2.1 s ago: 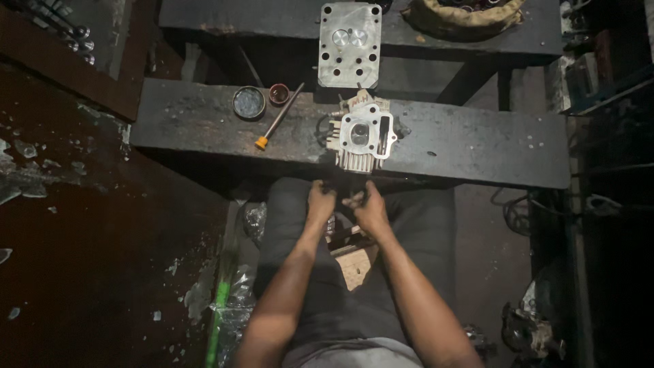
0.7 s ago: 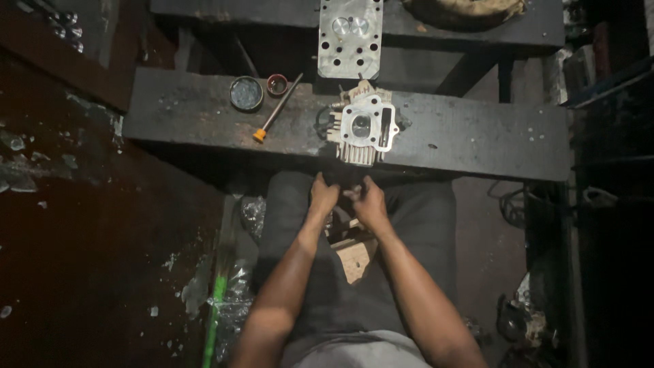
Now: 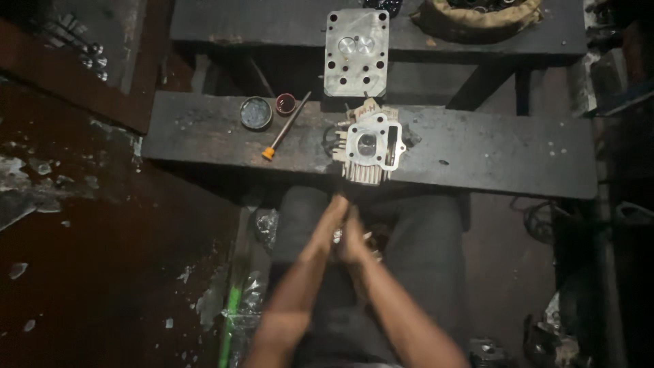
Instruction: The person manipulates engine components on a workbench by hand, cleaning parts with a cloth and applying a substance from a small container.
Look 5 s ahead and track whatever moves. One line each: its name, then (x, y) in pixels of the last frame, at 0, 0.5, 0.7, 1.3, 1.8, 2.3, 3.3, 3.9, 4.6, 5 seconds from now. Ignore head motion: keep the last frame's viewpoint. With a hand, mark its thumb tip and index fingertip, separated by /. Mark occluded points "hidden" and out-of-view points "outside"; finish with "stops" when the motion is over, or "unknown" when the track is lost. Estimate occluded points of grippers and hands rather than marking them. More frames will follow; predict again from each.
left hand: (346, 185)/(357, 189) (345, 191)/(357, 193) (348, 195)/(360, 188) (342, 190)/(348, 191) (350, 209)/(355, 210) (358, 207)/(361, 209) (358, 215)/(358, 206) (358, 194)/(361, 191) (361, 210)/(361, 201) (356, 208)/(362, 202)
right hand: (365, 193)/(351, 195) (373, 183)/(360, 183) (379, 182)/(369, 185) (355, 187)/(346, 188) (372, 183)/(364, 185) (379, 179)/(371, 181) (370, 191)/(364, 192) (355, 200)/(349, 199) (367, 189)/(362, 189) (370, 189)/(365, 188)

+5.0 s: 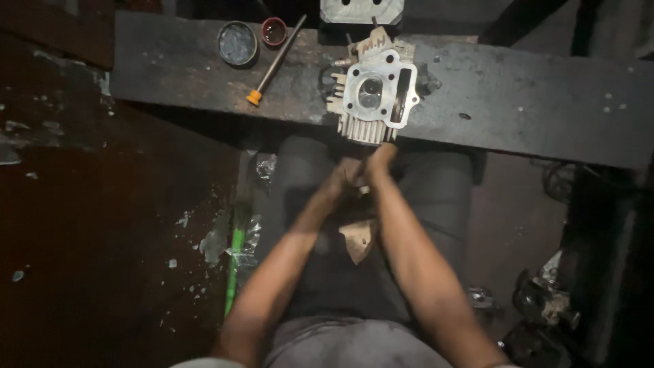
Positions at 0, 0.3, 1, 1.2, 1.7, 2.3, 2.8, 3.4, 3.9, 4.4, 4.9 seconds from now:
thin dark valve lapping rod: (364, 166) (365, 164) (367, 161) (372, 161) (385, 152) (374, 157) (374, 158) (380, 157) (380, 158) (379, 160) (377, 163)
left hand: (358, 171)/(365, 164) (348, 165)/(360, 151) (364, 196)/(365, 182) (347, 170)/(337, 156) (385, 145)/(351, 78) (382, 144)/(349, 79) (383, 143)/(352, 80) (389, 145)/(355, 83) (268, 93)/(247, 66) (231, 95)/(219, 49) (223, 88)/(221, 49)
right hand: (375, 149)/(370, 147) (364, 155)/(359, 153) (377, 141)/(373, 138) (377, 150)/(370, 144) (376, 151)/(369, 151) (368, 155)/(360, 163) (370, 162)/(364, 157) (367, 155)/(362, 152) (368, 164)/(370, 152) (364, 171)/(372, 166) (365, 166)/(380, 147)

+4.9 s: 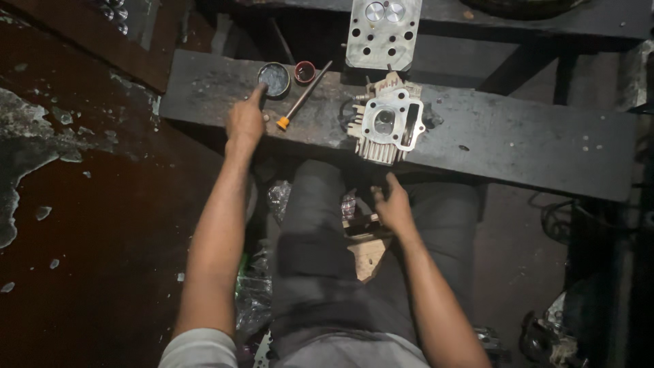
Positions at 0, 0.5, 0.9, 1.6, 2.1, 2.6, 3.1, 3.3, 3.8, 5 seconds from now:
thin dark valve lapping rod: (385, 186) (378, 186) (382, 184) (379, 188) (378, 187) (380, 186) (374, 189) (374, 189) (371, 186) (374, 183)
left hand: (261, 113)/(264, 83) (261, 114)/(264, 83) (285, 110)/(259, 80) (377, 162)/(371, 133) (374, 163)/(376, 134) (377, 161)/(369, 131) (379, 162)/(375, 135) (377, 162)/(377, 129) (482, 166)/(449, 120) (366, 194)/(362, 178)
right hand: (375, 188)/(389, 173) (365, 191)/(370, 181) (374, 190)/(375, 180) (366, 192)/(377, 188) (367, 193)/(373, 189) (369, 189)/(375, 182) (365, 191)/(364, 187) (366, 193)/(369, 184) (359, 188)/(373, 182) (366, 188)/(378, 178)

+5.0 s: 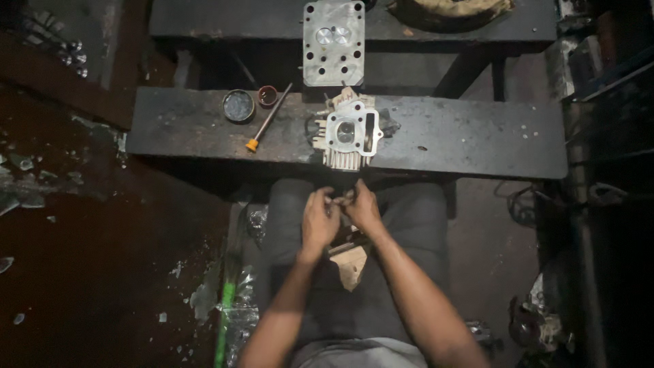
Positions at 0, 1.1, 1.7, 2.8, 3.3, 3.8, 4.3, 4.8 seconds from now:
left hand: (341, 203)/(335, 189) (347, 194)/(340, 200) (347, 195)/(342, 197) (338, 196)/(345, 195) (340, 202)/(348, 208) (340, 209)/(347, 205) (347, 204)/(352, 200) (342, 192)/(347, 199)
right hand: (341, 199)/(351, 188) (351, 203)/(356, 199) (351, 200)/(354, 198) (364, 184)/(350, 182) (373, 182)/(360, 180) (377, 182)/(364, 180) (371, 185)/(359, 185) (356, 199)/(344, 199)

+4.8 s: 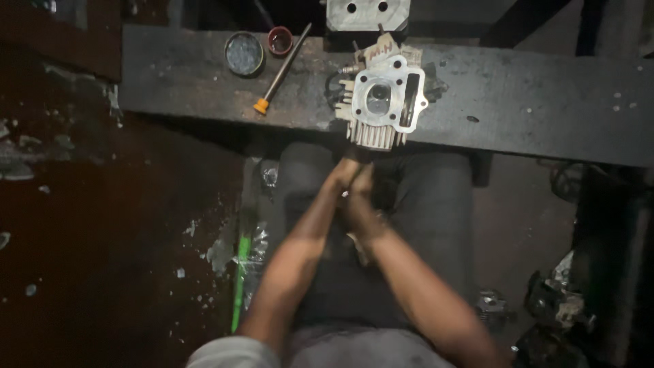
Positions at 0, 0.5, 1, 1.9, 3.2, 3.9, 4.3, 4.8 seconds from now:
left hand: (365, 151)/(369, 157) (366, 142)/(372, 145) (367, 145)/(376, 154) (372, 149)/(379, 150) (364, 151)/(367, 141) (292, 154)/(278, 136) (260, 106)/(247, 42) (239, 91)/(236, 36)
right hand: (380, 160)/(365, 157) (375, 163)/(361, 159) (384, 152)/(370, 148) (389, 152)/(376, 147) (386, 149)/(372, 144) (433, 154)/(408, 148) (425, 169)/(416, 168) (408, 158)/(401, 159)

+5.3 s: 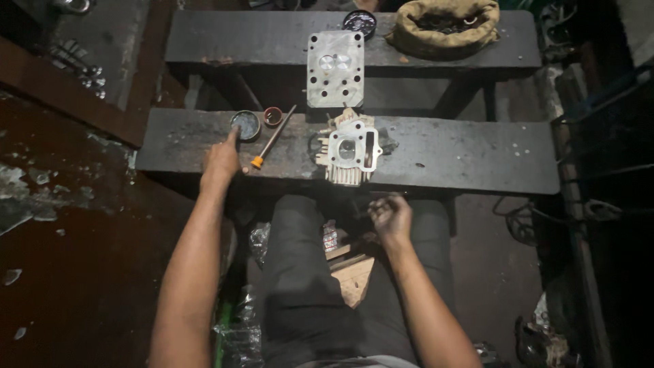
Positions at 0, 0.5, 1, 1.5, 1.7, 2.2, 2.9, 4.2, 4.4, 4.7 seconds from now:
right hand: (389, 197)/(384, 195) (384, 196)/(382, 189) (360, 209)/(360, 210) (361, 209)/(358, 210) (362, 209)/(358, 210) (370, 204)/(366, 203) (358, 208)/(356, 210) (356, 209)/(354, 208) (360, 212)/(361, 207) (359, 210)/(361, 205)

